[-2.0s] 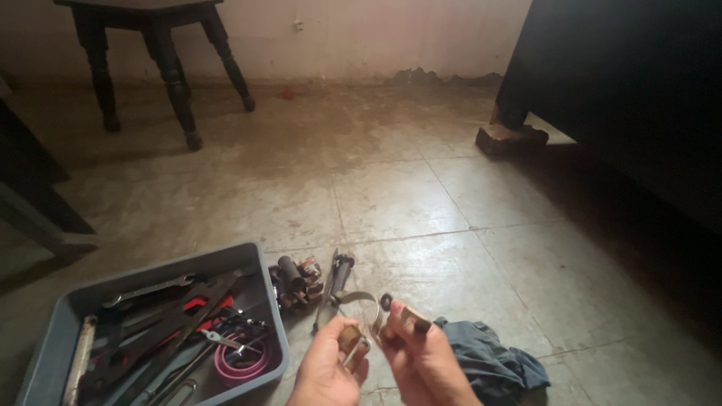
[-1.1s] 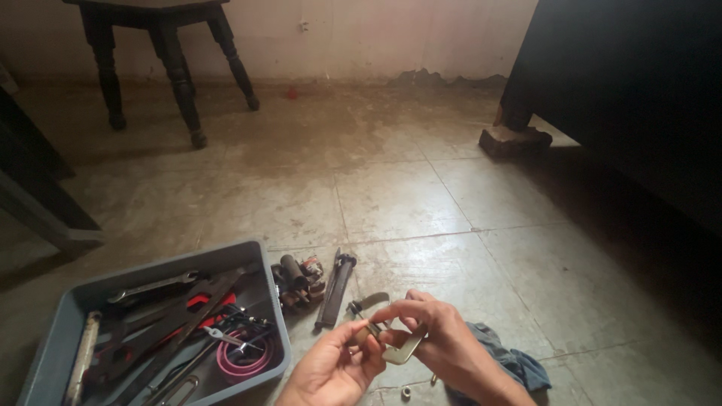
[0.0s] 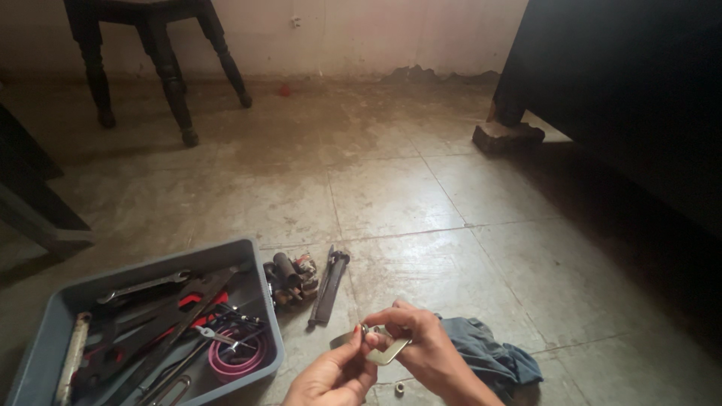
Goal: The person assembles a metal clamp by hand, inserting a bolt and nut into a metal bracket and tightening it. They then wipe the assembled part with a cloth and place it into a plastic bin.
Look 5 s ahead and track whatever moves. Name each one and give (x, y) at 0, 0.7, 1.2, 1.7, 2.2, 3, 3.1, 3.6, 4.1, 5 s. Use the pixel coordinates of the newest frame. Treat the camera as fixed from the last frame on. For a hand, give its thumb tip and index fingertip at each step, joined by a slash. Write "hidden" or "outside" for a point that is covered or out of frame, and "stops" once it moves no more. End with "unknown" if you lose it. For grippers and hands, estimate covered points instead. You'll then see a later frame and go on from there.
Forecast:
hinged metal ring clamp: (343, 339) (316, 373) (313, 378) (330, 362) (325, 378) (353, 367) (361, 343) (354, 348) (353, 351) (356, 356)
flat hook-shaped metal bracket: (387, 353) (354, 391) (347, 403) (363, 389) (347, 378) (356, 405) outside outside outside outside
dark metal spacer ring: (364, 329) (344, 360) (329, 383) (341, 373) (330, 352) (336, 383) (334, 391) outside (338, 394) outside
left hand: (353, 338)/(362, 334) (329, 363)/(349, 380) (314, 375)/(323, 382) (328, 368)/(340, 372) (321, 375)/(323, 372) outside/(342, 404) outside/(335, 404) (325, 389)/(341, 397) (322, 390)/(334, 397) outside
right hand: (366, 339)/(365, 329) (339, 383)/(335, 363) (337, 396)/(324, 377) (353, 386)/(343, 367) (333, 372)/(334, 352) (339, 401)/(338, 380) outside/(335, 384) outside/(331, 404) outside/(335, 390) outside/(338, 405)

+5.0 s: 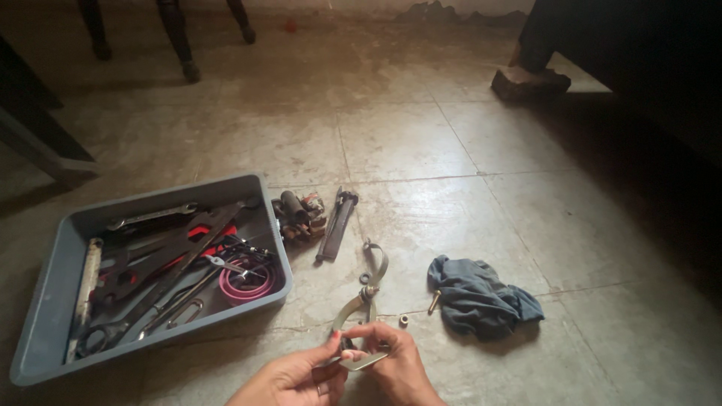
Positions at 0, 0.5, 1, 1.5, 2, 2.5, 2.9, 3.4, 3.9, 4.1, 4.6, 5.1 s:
hinged metal ring clamp: (367, 295) (367, 295) (369, 296) (368, 294) (371, 294) (373, 293) (373, 295) (380, 266) stops
flat hook-shaped metal bracket: (363, 361) (384, 316) (393, 302) (381, 302) (421, 254) (418, 259) (407, 286) (372, 329) (351, 343) (355, 333) (351, 331) (343, 337)
dark metal spacer ring: (345, 344) (345, 340) (347, 345) (355, 344) (359, 346) (363, 341) (365, 339) (371, 346) hidden hidden hidden hidden
left hand: (335, 341)/(339, 348) (334, 337)/(339, 341) (339, 338)/(344, 340) (348, 339)/(350, 342) (352, 338)/(355, 343) (358, 332)/(360, 340) (360, 329)/(363, 340) (362, 335)/(367, 343) (362, 374)/(366, 328) (355, 367)/(367, 330) (353, 329)/(354, 332) (348, 331)/(352, 335)
right hand: (345, 356)/(348, 339) (372, 320)/(369, 307) (389, 284)/(378, 318) (377, 324)/(365, 304) (408, 273)/(399, 263) (403, 284)/(399, 274) (391, 310)/(385, 304) (373, 357)/(363, 338) (364, 358)/(350, 328) (366, 353)/(350, 323) (363, 350)/(347, 320) (370, 333)/(357, 304)

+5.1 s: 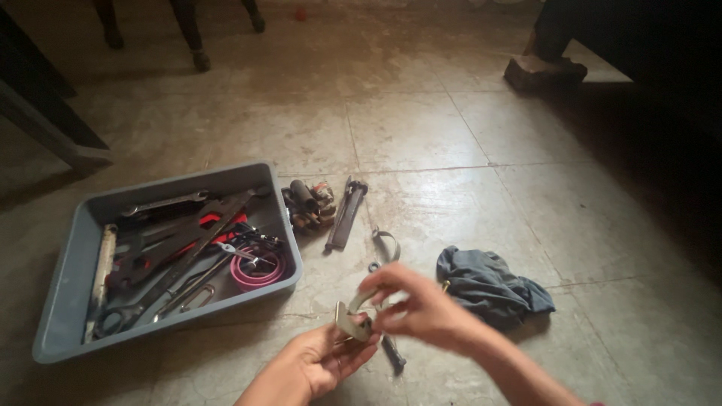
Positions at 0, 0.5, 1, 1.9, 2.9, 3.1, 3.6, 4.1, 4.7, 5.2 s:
hinged metal ring clamp: (386, 255) (379, 281) (378, 278) (365, 274) (370, 270) stops
flat hook-shaped metal bracket: (351, 325) (346, 331) (348, 333) (338, 336) (340, 340) (341, 334) (333, 328) stops
brass-colored bolt: (444, 286) (444, 286) (444, 286) (444, 286) (444, 286) (444, 286) (444, 286) (428, 283) (408, 278) (376, 299)
small metal nut: hidden (413, 310) hidden hidden hidden hidden hidden (407, 329) stops
dark metal spacer ring: (373, 267) (373, 267) (373, 267) (385, 260) (363, 311) (363, 307) (356, 313) stops
left hand: (356, 319)/(360, 323) (353, 319)/(359, 326) (358, 319)/(363, 327) (343, 318)/(355, 326) (346, 315)/(359, 323) (345, 312)/(360, 321) stops
right hand: (378, 320)/(366, 292) (412, 321)/(406, 306) (415, 274)/(413, 275) (383, 279)/(385, 269) (369, 329)/(363, 307) (367, 327)/(366, 308) (369, 311)/(373, 288) (438, 297)/(428, 281) (407, 285)/(404, 278) (386, 304)/(385, 299)

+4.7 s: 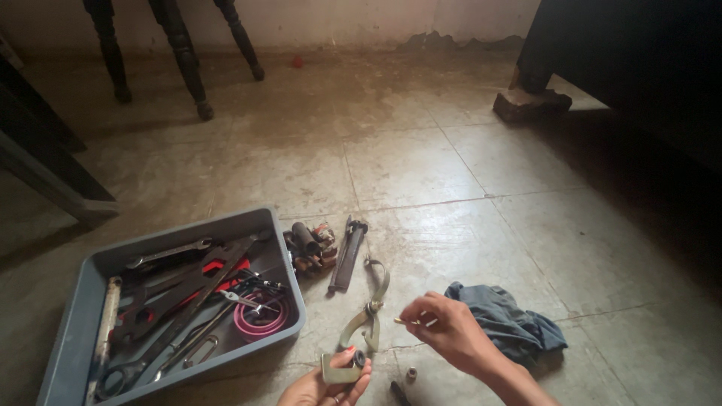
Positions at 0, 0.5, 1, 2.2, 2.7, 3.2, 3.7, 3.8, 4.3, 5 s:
hinged metal ring clamp: (373, 308) (372, 308) (372, 307) (372, 309) (371, 322) stops
brass-colored bolt: (408, 321) (377, 346) (371, 352) hidden hidden hidden hidden hidden (406, 315) (398, 329)
right hand: (408, 326)/(405, 319) (387, 349)/(387, 343) (376, 356)/(379, 347) (387, 282)/(389, 289) (394, 323)/(384, 308) (394, 335)/(377, 318) (398, 306)/(398, 295) (396, 305)/(402, 296) (411, 304)/(409, 302) (433, 397)/(425, 384)

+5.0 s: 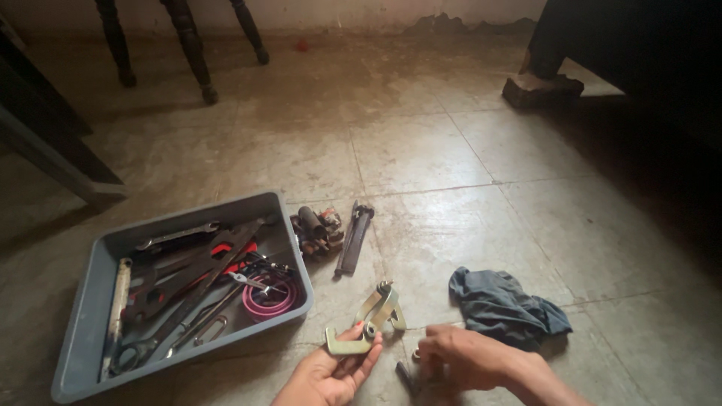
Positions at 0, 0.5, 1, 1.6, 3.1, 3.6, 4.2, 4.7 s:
hinged metal ring clamp: (381, 307) (383, 303) (377, 294) (373, 296) (372, 298) (376, 274) (355, 281) (366, 272)
flat hook-shaped metal bracket: (346, 346) (356, 344) (369, 336) (383, 351) (369, 344) (379, 353) (391, 351) (372, 354)
brass-colored bolt: (406, 311) (399, 322) (385, 323) hidden hidden (388, 307) (376, 305) (374, 306)
left hand: (354, 329)/(358, 330) (365, 324)/(367, 329) (376, 312)/(378, 323) (381, 311)/(364, 300) (374, 310)/(372, 301) (382, 301)/(382, 292) (371, 309)/(375, 300) (368, 303)/(367, 294)
right hand: (440, 377)/(432, 365) (412, 331)/(403, 320) (392, 328)/(388, 320) (385, 332)/(383, 322) (396, 313)/(392, 304) (399, 309)/(393, 304) (385, 313)/(381, 305) (414, 351)/(410, 346)

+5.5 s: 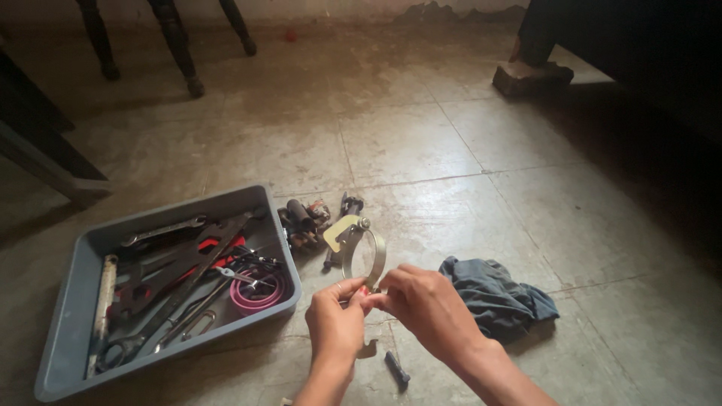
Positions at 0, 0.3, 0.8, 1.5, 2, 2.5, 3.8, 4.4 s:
hinged metal ring clamp: (361, 254) (356, 249) (360, 250) (363, 239) (366, 236) (366, 233) (377, 226) (378, 236)
flat hook-shaped metal bracket: (367, 347) (364, 340) (367, 340) (375, 331) (376, 329) (375, 324) (375, 304) (375, 298)
brass-colored bolt: (369, 291) (372, 287) (373, 284) (374, 280) (373, 278) (371, 275) hidden (382, 259)
small metal nut: (378, 292) (378, 287) (378, 284) (379, 279) (376, 278) (376, 275) hidden (389, 259)
left hand: (361, 289)/(363, 280) (361, 287)/(360, 277) (364, 284)/(364, 272) (368, 278)/(369, 264) (369, 277)/(369, 262) (367, 275)/(368, 258) (370, 276)/(349, 253) (373, 262)/(372, 255)
right hand: (374, 304)/(378, 287) (378, 299)/(378, 285) (377, 295)/(389, 286) (381, 288)/(388, 277) (384, 287)/(393, 271) (381, 292)/(391, 276) (379, 270)/(385, 283) (393, 273)/(398, 261)

